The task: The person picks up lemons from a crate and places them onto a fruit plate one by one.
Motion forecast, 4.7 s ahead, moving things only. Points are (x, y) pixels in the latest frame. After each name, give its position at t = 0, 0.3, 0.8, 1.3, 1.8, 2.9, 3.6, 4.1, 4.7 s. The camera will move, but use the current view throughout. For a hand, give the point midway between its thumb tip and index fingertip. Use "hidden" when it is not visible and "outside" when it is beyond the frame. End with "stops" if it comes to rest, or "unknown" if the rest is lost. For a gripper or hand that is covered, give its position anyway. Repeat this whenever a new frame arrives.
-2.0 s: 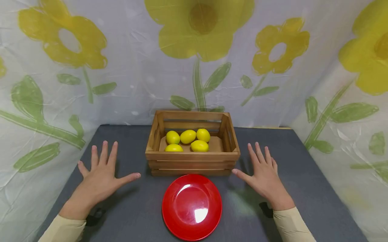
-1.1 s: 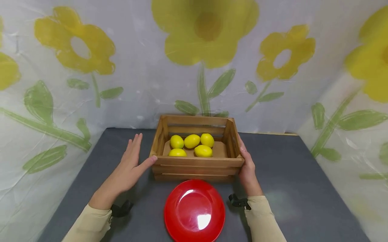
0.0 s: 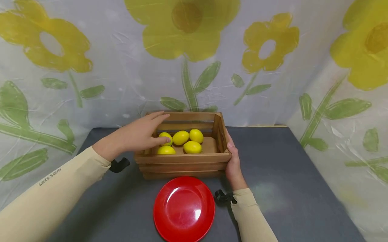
yellow lemon: (196, 136) (196, 136) (196, 136) (196, 136) hidden hidden hidden (193, 141) (176, 138)
left hand: (166, 128) (172, 131) (191, 136) (196, 145) (196, 148) (197, 149) (196, 148) (193, 142) (175, 139)

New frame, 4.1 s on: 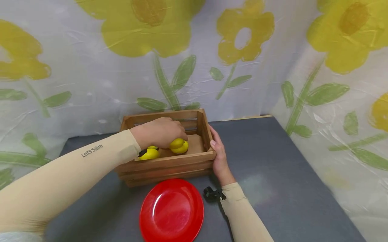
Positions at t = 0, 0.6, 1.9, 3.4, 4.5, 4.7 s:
yellow lemon: (176, 142) (155, 141) (155, 194) (159, 196) stops
left hand: (176, 142) (154, 142) (156, 199) (160, 203) stops

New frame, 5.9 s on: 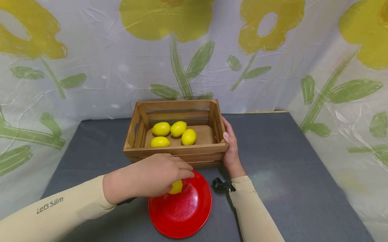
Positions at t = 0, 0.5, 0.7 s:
left hand: (178, 184) (186, 149) (188, 133)

